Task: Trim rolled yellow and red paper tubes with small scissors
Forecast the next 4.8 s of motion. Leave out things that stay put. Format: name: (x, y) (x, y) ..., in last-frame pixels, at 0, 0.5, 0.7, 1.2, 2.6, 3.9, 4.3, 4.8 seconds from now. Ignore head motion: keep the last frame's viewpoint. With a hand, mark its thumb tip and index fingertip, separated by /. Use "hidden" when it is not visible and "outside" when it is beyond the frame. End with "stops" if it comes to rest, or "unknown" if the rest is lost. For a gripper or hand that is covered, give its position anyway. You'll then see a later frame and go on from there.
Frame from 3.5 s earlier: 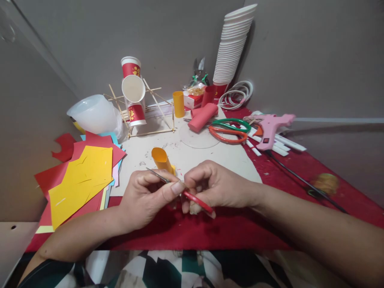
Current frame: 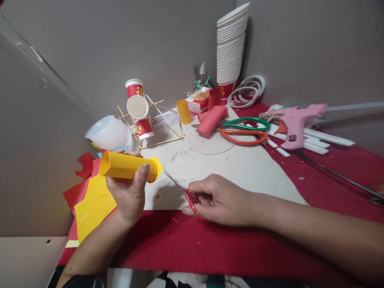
small red-handled scissors: (185, 192) (189, 185) (189, 185) (188, 186) (193, 180) (191, 177) stops
long yellow paper tube: (130, 167) (144, 171) (139, 169) (146, 171) (154, 179) stops
left hand: (146, 166)/(127, 154) (163, 173)/(138, 155) (157, 172)/(135, 161) (163, 176)/(136, 160) (172, 183)/(153, 169) (169, 181)/(152, 165) stops
right hand: (185, 212)/(207, 208) (184, 204)/(203, 203) (185, 203)/(204, 204) (184, 204)/(203, 202) (184, 195)/(212, 196) (182, 192)/(216, 193) stops

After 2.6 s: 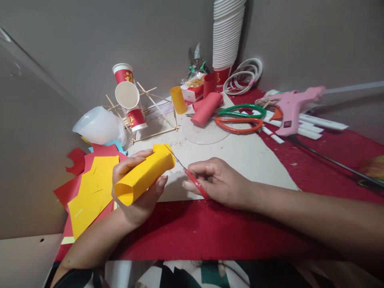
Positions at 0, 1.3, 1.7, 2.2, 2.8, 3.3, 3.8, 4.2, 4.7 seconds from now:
long yellow paper tube: (145, 174) (144, 171) (145, 171) (145, 171) (145, 172) (144, 172) (143, 164) (146, 166) (147, 170)
left hand: (164, 177)/(143, 163) (162, 175)/(142, 159) (162, 176)/(142, 160) (163, 176)/(143, 159) (163, 176)/(147, 159) (162, 177)/(148, 159) (162, 174)/(137, 148) (167, 171)/(148, 152) (171, 170)/(151, 154)

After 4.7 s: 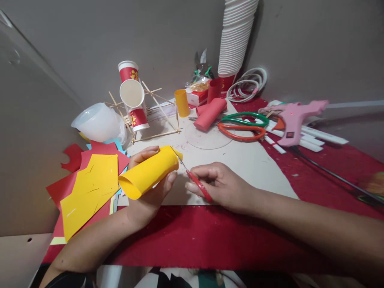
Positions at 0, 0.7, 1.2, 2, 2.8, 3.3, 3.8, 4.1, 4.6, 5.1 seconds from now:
long yellow paper tube: (150, 171) (150, 169) (148, 167) (150, 167) (149, 165) (150, 164) stops
left hand: (175, 173)/(155, 155) (172, 172)/(155, 157) (172, 170)/(155, 154) (172, 171)/(156, 153) (172, 170)/(158, 147) (175, 168)/(158, 152) (173, 168)/(158, 151) (171, 168)/(157, 151) (173, 170)/(161, 150) (169, 166)/(158, 151)

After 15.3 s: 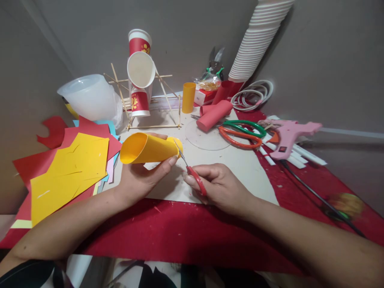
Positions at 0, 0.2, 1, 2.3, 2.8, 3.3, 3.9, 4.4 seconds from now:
long yellow paper tube: (151, 149) (151, 149) (152, 148) (152, 148) (151, 149) (146, 135) (135, 128) (138, 136)
left hand: (177, 158)/(165, 142) (175, 158)/(162, 141) (175, 155)/(161, 138) (175, 156)/(162, 142) (176, 157)/(162, 140) (171, 148)/(166, 147) (151, 132)/(147, 131) (157, 137)/(152, 137)
right hand: (179, 182)/(205, 191) (178, 182)/(205, 191) (178, 179)/(202, 189) (179, 181)/(203, 191) (178, 179)/(197, 192) (177, 180)/(201, 189) (182, 177)/(203, 190) (176, 186)/(200, 193)

